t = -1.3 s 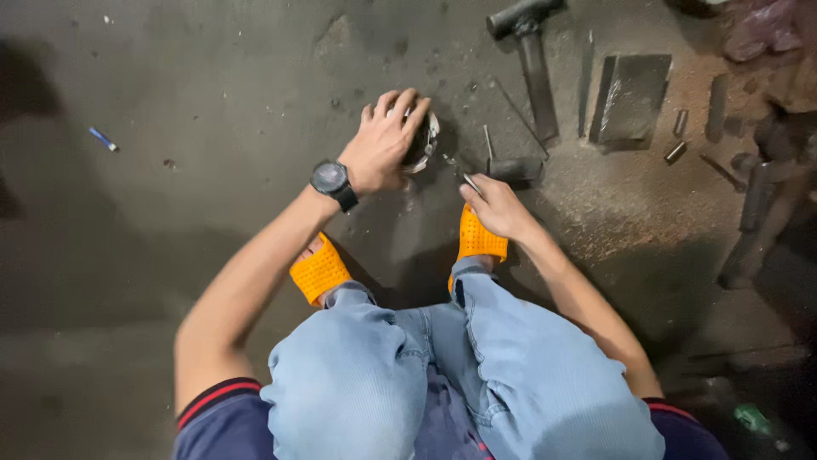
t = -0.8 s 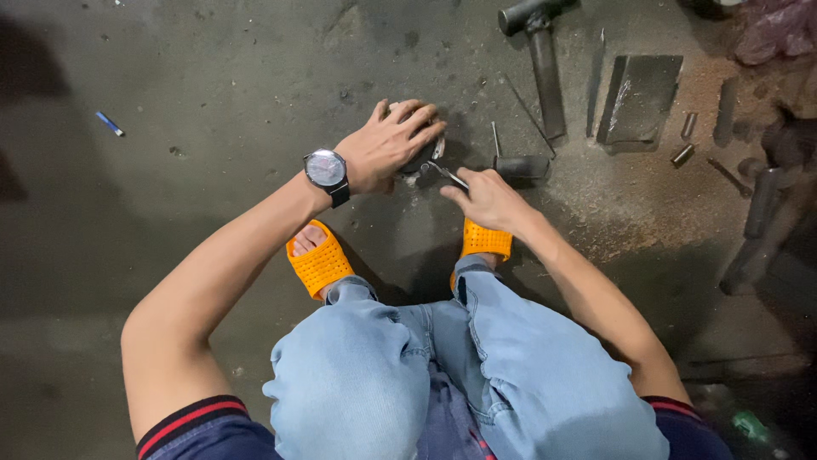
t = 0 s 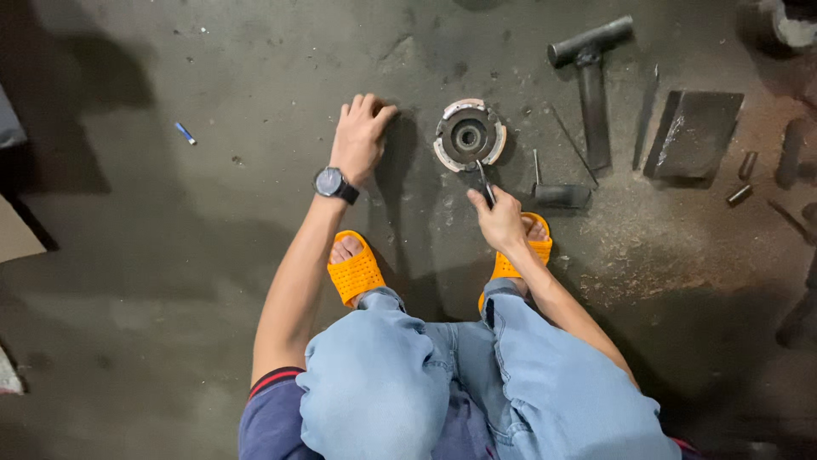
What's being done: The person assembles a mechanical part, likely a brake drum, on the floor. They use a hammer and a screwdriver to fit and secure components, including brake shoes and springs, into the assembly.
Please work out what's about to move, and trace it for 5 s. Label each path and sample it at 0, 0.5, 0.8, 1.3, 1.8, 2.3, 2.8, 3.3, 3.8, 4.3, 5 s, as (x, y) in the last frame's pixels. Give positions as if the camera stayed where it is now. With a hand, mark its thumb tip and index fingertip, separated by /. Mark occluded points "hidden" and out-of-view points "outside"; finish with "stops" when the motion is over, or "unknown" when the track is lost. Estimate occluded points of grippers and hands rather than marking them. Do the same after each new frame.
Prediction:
metal pliers with dark handles: (486, 187) (484, 185) (483, 185) (483, 185) (483, 185) (482, 183) (481, 184) (482, 185) (489, 173) (483, 159) (487, 167)
left hand: (374, 126)/(391, 112) (385, 122)/(384, 118) (421, 180)/(408, 173) (419, 181)/(421, 178) (426, 184)/(427, 184) (467, 157)/(458, 151) (470, 164)/(459, 159) (461, 160)/(463, 154) (448, 163)/(457, 159) (447, 158)/(454, 153) (434, 172)/(443, 160)
right hand: (472, 190)/(486, 207) (469, 190)/(484, 208) (468, 189)/(483, 207) (468, 190)/(483, 207) (469, 192)/(482, 207) (477, 190)/(480, 201) (475, 192)/(479, 203) (476, 202)/(484, 210) (481, 169)/(491, 191) (486, 160)/(497, 169) (491, 171)/(495, 180)

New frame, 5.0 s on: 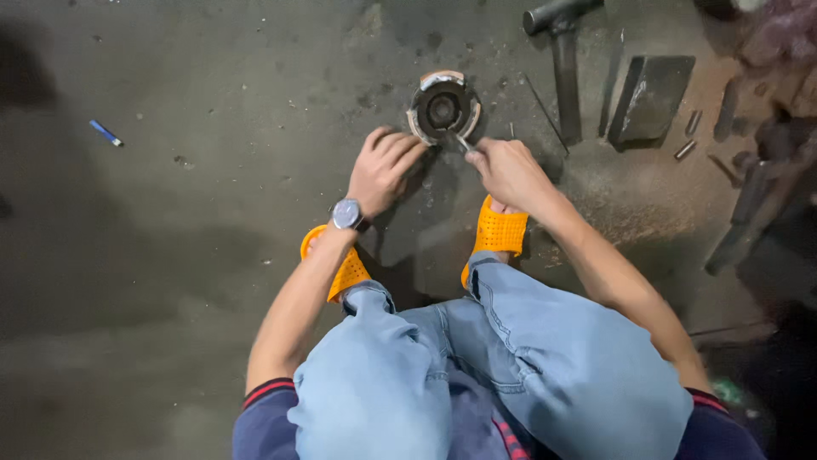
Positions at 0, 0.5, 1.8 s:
metal pliers with dark handles: (468, 148) hidden (619, 79)
left hand: (416, 159)/(424, 145) (379, 211)/(387, 198) (404, 159)/(410, 146)
right hand: (476, 153)/(479, 161) (553, 126)/(550, 139) (545, 176)/(523, 158)

